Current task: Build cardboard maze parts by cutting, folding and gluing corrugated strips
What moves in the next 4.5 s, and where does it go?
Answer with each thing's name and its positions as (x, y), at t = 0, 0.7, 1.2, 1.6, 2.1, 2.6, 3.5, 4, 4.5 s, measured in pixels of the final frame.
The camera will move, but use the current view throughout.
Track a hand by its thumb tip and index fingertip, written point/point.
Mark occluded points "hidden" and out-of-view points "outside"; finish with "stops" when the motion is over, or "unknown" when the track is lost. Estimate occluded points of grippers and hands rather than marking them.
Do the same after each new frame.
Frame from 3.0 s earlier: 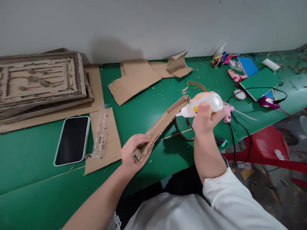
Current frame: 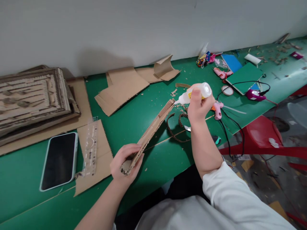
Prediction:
white glue bottle: (194, 95) (192, 95) (183, 109) (165, 131) (151, 143) (153, 142) (139, 168) (163, 142) hidden
left hand: (140, 152)/(140, 151) (140, 153)/(140, 151) (142, 154)/(140, 151) (142, 156)/(140, 151) (142, 155)/(139, 152) (142, 155)/(139, 151) (139, 163)/(139, 152) (142, 156)/(140, 152) (142, 156)/(140, 151)
right hand: (195, 88)/(187, 91) (193, 89)/(185, 93) (180, 106)/(175, 107) (159, 131)/(157, 125) (142, 148)/(143, 140) (147, 145)/(144, 138) (130, 193)/(134, 163) (162, 147)/(155, 136) unknown

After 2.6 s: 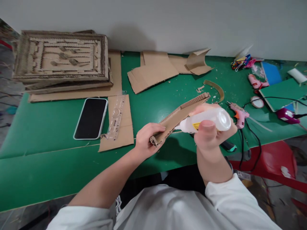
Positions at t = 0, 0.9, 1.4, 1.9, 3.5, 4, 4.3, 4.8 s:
white glue bottle: (205, 121) (192, 139) (215, 125) hidden hidden (257, 113) (261, 105) (242, 88)
right hand: (202, 122)/(191, 117) (189, 155)/(180, 136) (222, 127)/(199, 118) unknown

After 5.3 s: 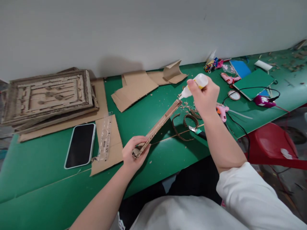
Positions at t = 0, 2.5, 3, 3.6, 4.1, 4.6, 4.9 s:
long cardboard maze panel: (157, 127) (157, 119) (157, 119) (154, 127) stops
white glue bottle: (194, 86) (111, 161) (107, 164) (120, 172) (218, 107) (181, 100) (182, 102)
right hand: (188, 80)/(191, 85) (110, 162)/(127, 150) (110, 166)/(126, 152) (129, 169)/(137, 154) (218, 109)/(223, 106) (176, 107)/(179, 100) (177, 110)/(180, 101)

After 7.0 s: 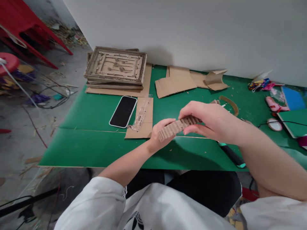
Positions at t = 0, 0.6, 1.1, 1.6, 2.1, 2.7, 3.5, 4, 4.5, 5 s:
long cardboard maze panel: (191, 122) (191, 119) (192, 120) (191, 117) (187, 118) (191, 116) (187, 118) (185, 119) (185, 118) (186, 123)
corrugated cardboard strip: (180, 125) (196, 151) (193, 150) (209, 137) (195, 126) (205, 137) (177, 126) (177, 125) (179, 123) (183, 122)
left hand: (178, 131)/(175, 122) (178, 131)/(176, 121) (177, 130)/(176, 121) (177, 130)/(175, 120) (177, 131)/(176, 121) (177, 131)/(176, 121) (177, 131)/(174, 122) (177, 130)/(177, 121) (174, 133)/(172, 130) (173, 133)/(173, 131)
right hand: (182, 133)/(178, 123) (205, 152)/(201, 151) (190, 151)/(183, 149) (202, 148)/(201, 134) (188, 138)/(194, 125) (200, 146)/(212, 140) (180, 126)/(180, 122) (179, 125)/(174, 122) (177, 127)/(172, 122) (186, 126)/(175, 114)

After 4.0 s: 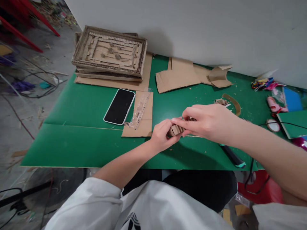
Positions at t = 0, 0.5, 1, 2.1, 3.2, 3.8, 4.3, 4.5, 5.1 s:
long cardboard maze panel: (191, 119) (191, 119) (192, 124) (192, 122) (195, 122) (195, 122) (194, 123) (195, 123) (199, 120)
corrugated cardboard strip: (183, 127) (185, 125) (189, 124) (192, 118) (195, 118) (195, 118) (195, 118) (194, 118) (198, 116)
left hand: (181, 132)/(182, 122) (179, 135)/(177, 132) (177, 135)/(177, 133) (177, 134)/(176, 132) (177, 136)/(175, 133) (175, 136)/(174, 133) stops
right hand: (185, 127)/(178, 122) (182, 129)/(176, 123) (194, 128)/(181, 114) (207, 110)/(199, 108) (217, 107)/(205, 106) (220, 104)/(209, 102) (219, 105)/(209, 104) (219, 106)/(210, 103) (229, 103)/(220, 98)

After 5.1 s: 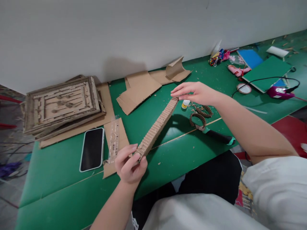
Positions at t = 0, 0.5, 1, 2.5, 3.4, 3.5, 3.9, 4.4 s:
long cardboard maze panel: (159, 129) (159, 131) (160, 128) (159, 130) (161, 138) (162, 138) stops
left hand: (143, 155)/(138, 156) (143, 155)/(139, 156) (144, 155)/(137, 156) (139, 153)/(135, 153) (147, 151)/(146, 145) (154, 147)/(153, 137) (149, 143)/(160, 135) (149, 143)/(159, 135)
right hand: (179, 98)/(170, 97) (178, 100)/(171, 100) (180, 101)/(173, 93) (180, 104)/(175, 97) (178, 121)/(167, 120) stops

